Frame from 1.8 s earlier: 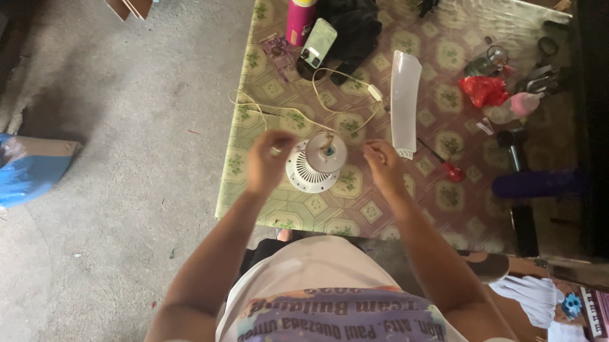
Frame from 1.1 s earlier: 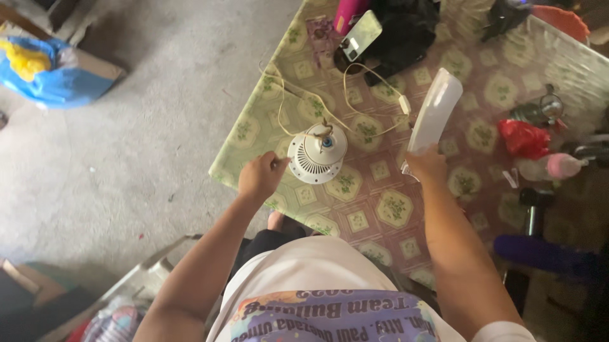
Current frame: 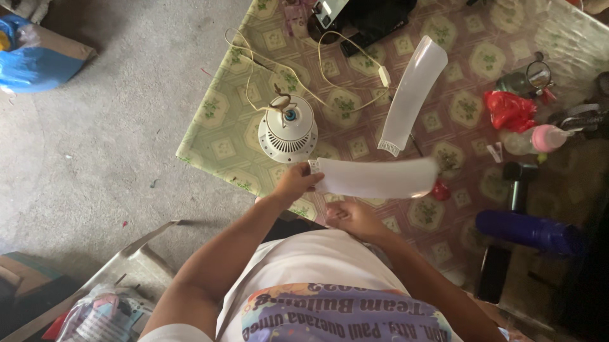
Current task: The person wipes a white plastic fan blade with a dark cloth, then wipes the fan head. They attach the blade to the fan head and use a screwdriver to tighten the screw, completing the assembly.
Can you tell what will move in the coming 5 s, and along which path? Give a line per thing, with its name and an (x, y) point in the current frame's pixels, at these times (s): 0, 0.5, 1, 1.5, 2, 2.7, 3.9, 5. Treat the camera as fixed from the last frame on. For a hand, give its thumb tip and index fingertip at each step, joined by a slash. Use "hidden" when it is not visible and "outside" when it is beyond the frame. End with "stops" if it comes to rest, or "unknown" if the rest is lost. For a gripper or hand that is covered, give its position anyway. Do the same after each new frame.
white fan head: (288, 129) (288, 129) (285, 132) (287, 130) (296, 127) (305, 127) (287, 123) (282, 125)
white plastic fan blade: (376, 179) (376, 185) (371, 181) (365, 188) (361, 194) (361, 194) (335, 189) (334, 195)
left hand: (321, 174)/(320, 174) (305, 159)/(304, 161) (290, 155)/(267, 122) (309, 155)/(279, 120) (311, 156)/(296, 125) (319, 156)/(295, 117) (310, 158)/(310, 148) (312, 148)/(309, 145)
right hand: (331, 215)/(331, 198) (335, 189)/(336, 149) (328, 183)/(326, 143) (319, 191)/(323, 149) (389, 155)/(390, 144) (460, 158)/(464, 156) (320, 141)/(317, 132) (325, 147)/(319, 138)

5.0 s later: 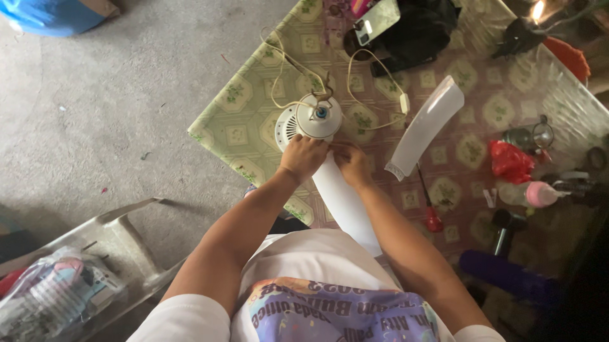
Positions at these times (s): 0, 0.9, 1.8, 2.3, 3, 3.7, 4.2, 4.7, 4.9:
white fan head: (308, 123) (305, 123) (308, 120) (310, 117) (312, 114) (312, 109) stops
white plastic fan blade: (344, 204) (348, 209) (348, 205) (346, 203) (327, 195) stops
red-handled screwdriver: (431, 216) (431, 207) (469, 195) (418, 166) (397, 150) (331, 121) (349, 109) (346, 117) (335, 113)
left hand: (325, 153)/(323, 149) (318, 152)/(320, 151) (325, 151)/(324, 144) (322, 149)/(328, 140) (318, 158)/(318, 126) (318, 155)/(317, 116) stops
right hand: (337, 155)/(333, 144) (425, 206)/(431, 204) (466, 197)/(481, 183) (416, 165)/(427, 155) (406, 148)/(414, 137) (358, 131)/(358, 99) (360, 111)/(376, 88) (362, 111)/(388, 94) (361, 105)/(362, 88)

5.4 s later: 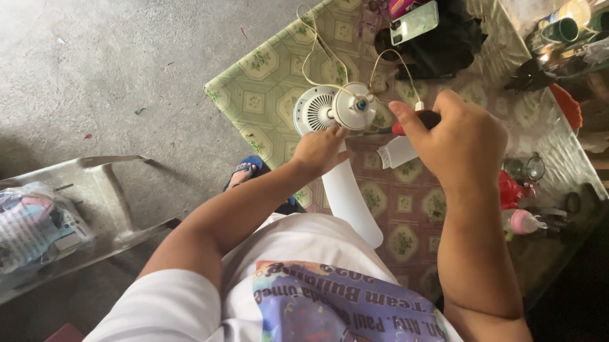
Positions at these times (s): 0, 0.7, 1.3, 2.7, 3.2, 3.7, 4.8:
white fan head: (334, 110) (339, 112) (326, 113) (317, 110) (316, 108) stops
white plastic fan blade: (347, 198) (345, 201) (321, 182) stops
red-handled screwdriver: (404, 125) (411, 123) (402, 141) (388, 129) (376, 116) (382, 109) (385, 109)
left hand: (348, 155)/(342, 137) (353, 144)/(348, 138) (324, 123)/(324, 108) (319, 126)/(314, 98) (315, 136)/(312, 94) stops
right hand: (394, 113)/(437, 124) (384, 129)/(402, 113) (398, 155)/(399, 127) (389, 126)/(413, 120) (376, 126)/(384, 94) (369, 117)/(387, 86) (362, 119)/(392, 96)

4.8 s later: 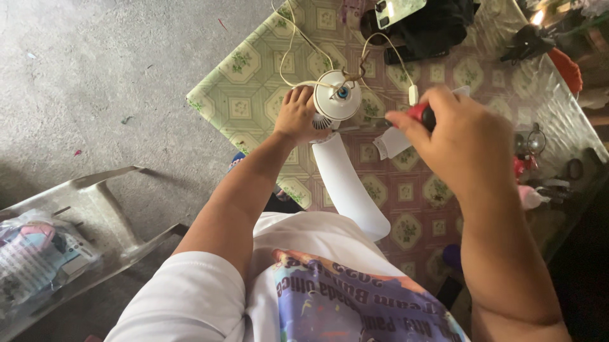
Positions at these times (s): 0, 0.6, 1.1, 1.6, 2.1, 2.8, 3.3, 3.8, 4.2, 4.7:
red-handled screwdriver: (417, 115) (398, 118) (397, 121) (399, 128) (411, 125) (399, 119) (403, 112) (410, 107) (398, 112) (399, 113)
right hand: (392, 128)/(423, 101) (391, 142)/(401, 100) (389, 146)/(393, 104) (384, 146)/(399, 106) (391, 134)/(407, 102) (390, 138)/(400, 100) (394, 128)/(407, 106) (384, 117)/(407, 91) (387, 131)/(402, 97) (389, 127)/(402, 98)

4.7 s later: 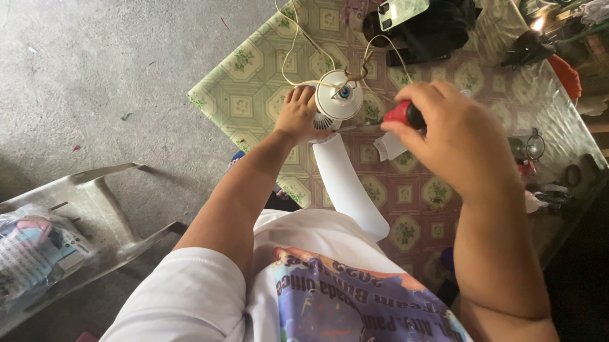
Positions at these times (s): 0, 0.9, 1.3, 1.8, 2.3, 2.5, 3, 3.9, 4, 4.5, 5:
red-handled screwdriver: (398, 115) (400, 112) (397, 113) (394, 117) (393, 115) (392, 115) (546, 122) (425, 259) (425, 258) (409, 204) (336, 168)
left hand: (329, 133)/(322, 88) (329, 135)/(322, 88) (330, 134)/(322, 89) (329, 136)/(322, 90) (328, 136)/(323, 93) (327, 137)/(323, 93) (329, 136)/(320, 91) (326, 144)/(315, 96) (326, 143)/(316, 97) (319, 137)/(316, 96) (311, 145)/(322, 105)
right hand: (388, 129)/(401, 100) (397, 129)/(405, 95) (392, 134)/(392, 102) (386, 137)/(393, 99) (383, 136)/(400, 99) (381, 137)/(400, 97) (522, 112)/(542, 98) (429, 215)/(431, 212) (431, 215)/(431, 212) (397, 174)/(398, 171) (323, 150)/(322, 149)

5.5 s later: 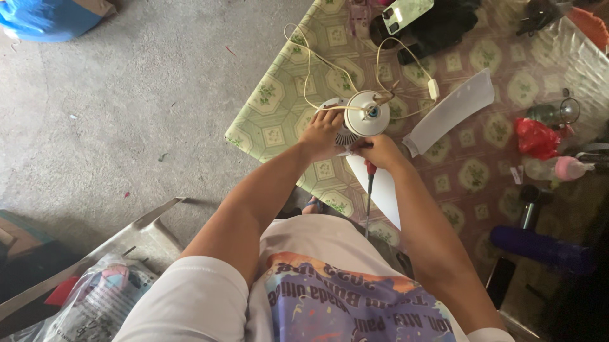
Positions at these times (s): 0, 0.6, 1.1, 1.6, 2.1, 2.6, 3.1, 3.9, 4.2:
red-handled screwdriver: (371, 167) (368, 171) (379, 179) (437, 143) (425, 140) (416, 135) (411, 138) stops
right hand: (357, 153)/(353, 150) (350, 151)/(353, 148) (355, 151)/(367, 146) (443, 105)/(458, 116) (437, 108)/(452, 117) (425, 104)/(441, 110) (417, 110)/(433, 114) (419, 110)/(434, 115) (423, 112)/(438, 116)

